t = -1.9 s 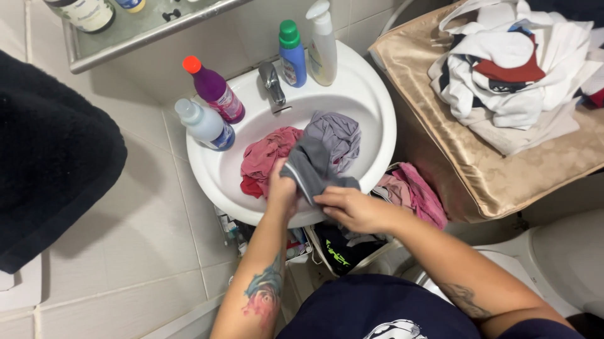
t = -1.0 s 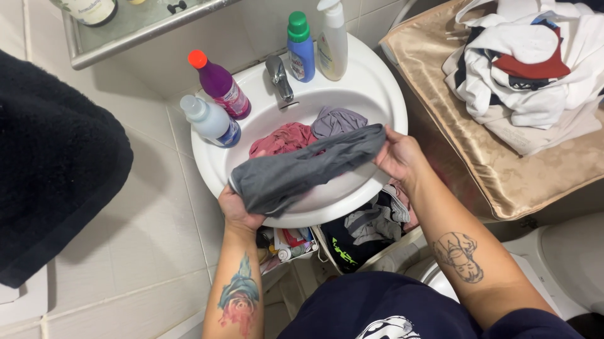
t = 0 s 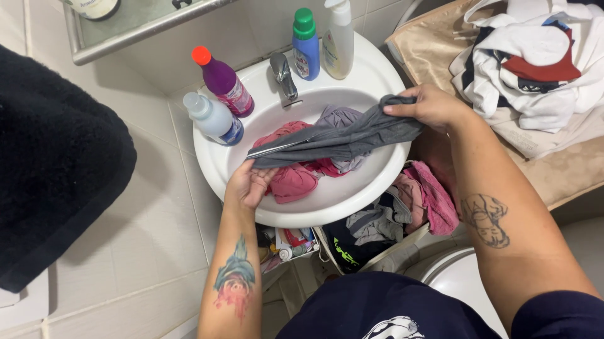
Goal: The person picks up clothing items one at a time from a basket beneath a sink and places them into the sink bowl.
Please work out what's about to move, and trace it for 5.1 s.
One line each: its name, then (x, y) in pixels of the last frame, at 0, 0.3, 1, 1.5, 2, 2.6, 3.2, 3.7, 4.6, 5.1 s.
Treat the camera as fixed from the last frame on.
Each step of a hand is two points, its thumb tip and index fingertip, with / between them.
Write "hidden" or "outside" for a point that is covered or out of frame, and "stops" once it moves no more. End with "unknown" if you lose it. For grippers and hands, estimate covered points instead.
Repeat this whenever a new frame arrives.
dark gray underwear: (335, 139) (339, 137) (363, 142) stops
light heather-gray underwear: (375, 222) (375, 222) (375, 222) (375, 222) (396, 209) (400, 165) (338, 137) (329, 122) (348, 132) (348, 134)
left hand: (251, 156)/(260, 153) (247, 154)/(274, 156) (304, 181)/(300, 178) (310, 181)/(302, 183) (375, 219)/(362, 184) (305, 157)/(313, 134) (312, 130)/(327, 102) (229, 166)/(237, 151) (331, 200)/(326, 185) (317, 197)/(306, 195)
right hand: (390, 106)/(387, 106) (415, 83)/(402, 89) (383, 156)/(383, 143) (381, 232)/(368, 210) (405, 208)/(396, 208) (429, 128)/(427, 122) (340, 136)/(329, 131) (431, 41)/(421, 54) (355, 151)/(351, 128) (398, 162)/(404, 151)

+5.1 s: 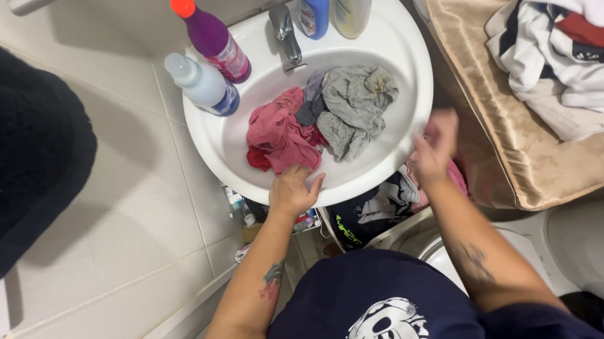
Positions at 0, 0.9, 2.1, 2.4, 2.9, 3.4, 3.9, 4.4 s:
black underwear: hidden (391, 207) (366, 147) (362, 155) (328, 125) (262, 139) stops
left hand: (322, 176)/(309, 172) (355, 194)/(347, 176) (279, 127)/(282, 114) (264, 121)/(271, 110) (236, 101)/(235, 92) (271, 153)/(257, 131) (282, 168)/(270, 162) (375, 220)/(373, 185)
right hand: (415, 140)/(424, 127) (397, 197)/(396, 191) (525, 80)/(490, 77) (523, 94)/(496, 108) (479, 76)/(462, 85) (407, 151)/(388, 166) (349, 220)/(347, 209) (469, 205)/(450, 213)

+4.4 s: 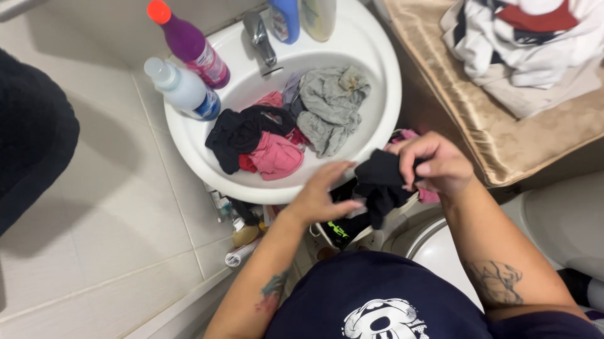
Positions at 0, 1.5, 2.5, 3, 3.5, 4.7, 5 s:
black underwear: (381, 184) (285, 116) stops
black boxers with neon green waistband: (342, 229) (342, 229) (370, 192) (345, 122) (306, 58) (329, 82) (329, 82)
taupe gray boxers: hidden hidden hidden hidden hidden (368, 182) (371, 145)
left hand: (353, 203)/(349, 171) (245, 140)/(225, 118) (349, 197)/(353, 161) (260, 86)/(256, 82) (242, 49)/(237, 35) (330, 192)/(327, 170) (351, 189)/(347, 159)
right hand: (428, 173)/(414, 184) (381, 145)/(383, 156) (396, 182)/(400, 168) (428, 103)/(419, 82) (390, 2)/outside (394, 163)/(376, 165) (410, 87)/(375, 79)

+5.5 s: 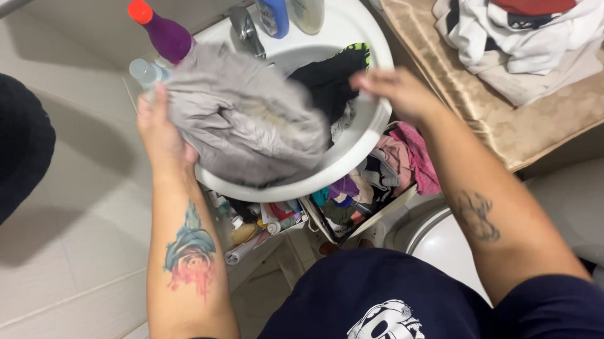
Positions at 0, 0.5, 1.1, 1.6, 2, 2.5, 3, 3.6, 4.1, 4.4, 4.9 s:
taupe gray boxers: (243, 118) (258, 134) (258, 159) stops
teal underwear: (322, 196) (322, 196) (347, 178) (332, 133) (290, 130) (284, 130) (287, 137) (273, 115) (251, 98) stops
purple underwear: (342, 187) (342, 187) (363, 190) (368, 160) (307, 113) stops
left hand: (173, 91)/(170, 85) (282, 163)/(264, 162) (276, 161)/(271, 155) (325, 157)/(320, 139) (286, 139)/(275, 130) (273, 133)/(263, 122) (249, 116)/(260, 112) (198, 101)/(241, 84) (258, 155)/(237, 134) (268, 170)/(256, 161) (297, 181)/(290, 166)
right hand: (364, 89)/(356, 88) (354, 211)/(338, 202) (366, 187)/(362, 180) (380, 135)/(374, 125) (328, 102)/(325, 95) (316, 112)/(309, 96) (332, 117)/(319, 94) (309, 95)/(299, 86) (352, 154)/(345, 152) (367, 212)/(354, 201) (369, 198)/(372, 193)

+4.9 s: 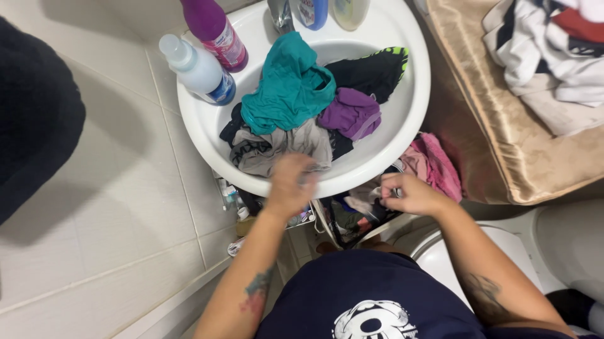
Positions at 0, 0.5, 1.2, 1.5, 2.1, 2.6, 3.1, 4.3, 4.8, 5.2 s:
beige underwear: (368, 198) (413, 181) (363, 140) (313, 111) (227, 73) (242, 130) (229, 129) stops
royal blue underwear: hidden hidden (357, 212) (357, 212) (357, 212) (353, 206) (350, 203) (235, 86) (249, 106) (263, 113)
maroon boxers: hidden hidden (359, 203) (359, 203) (359, 203) (362, 196) (363, 194) (328, 76) (340, 97) (355, 112)
charcoal gray underwear: hidden hidden hidden hidden hidden hidden hidden (238, 152) (238, 199) (246, 145)
left hand: (318, 179)/(313, 162) (364, 193)/(367, 181) (307, 132)/(332, 109) (327, 131)/(305, 79) (184, 38)/(192, 56) (297, 151)/(285, 142) (292, 159)/(275, 132) (234, 85)/(220, 74) (231, 74)/(243, 71) (248, 86)/(259, 88)
right hand: (387, 204)/(390, 200) (496, 169)/(498, 165) (409, 156)/(403, 91) (372, 104)/(346, 103) (406, 113)/(388, 109) (363, 215)/(350, 194) (366, 210)/(364, 200) (387, 17)/(362, 33) (400, 9)/(367, 25) outside/(354, 22)

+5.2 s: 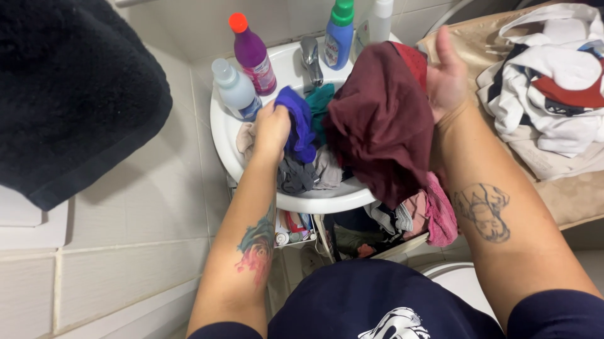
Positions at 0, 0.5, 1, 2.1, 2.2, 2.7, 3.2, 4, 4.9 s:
royal blue underwear: (297, 122) (319, 140) (325, 144) (338, 141) (336, 140) (327, 140) (302, 118) (297, 132) (297, 132)
maroon boxers: (382, 122) (393, 157) stops
olive green underwear: (351, 241) (351, 241) (351, 241) (351, 241) (351, 241) (351, 241) (351, 241) (351, 241) (358, 152)
left hand: (283, 101)/(290, 105) (317, 114)/(321, 109) (315, 122)/(324, 130) (337, 140)/(339, 142) (331, 141)/(338, 143) (312, 147)/(327, 146) (294, 149)/(273, 141) (312, 182)/(306, 164) (305, 131)/(307, 116)
right hand: (433, 43)/(378, 61) (321, 134)/(326, 118) (352, 104)/(350, 93) (341, 134)/(342, 131) (341, 134)/(340, 133) (384, 103)/(365, 101) (363, 145)/(362, 133) (360, 239)/(358, 218) (420, 127)/(412, 109)

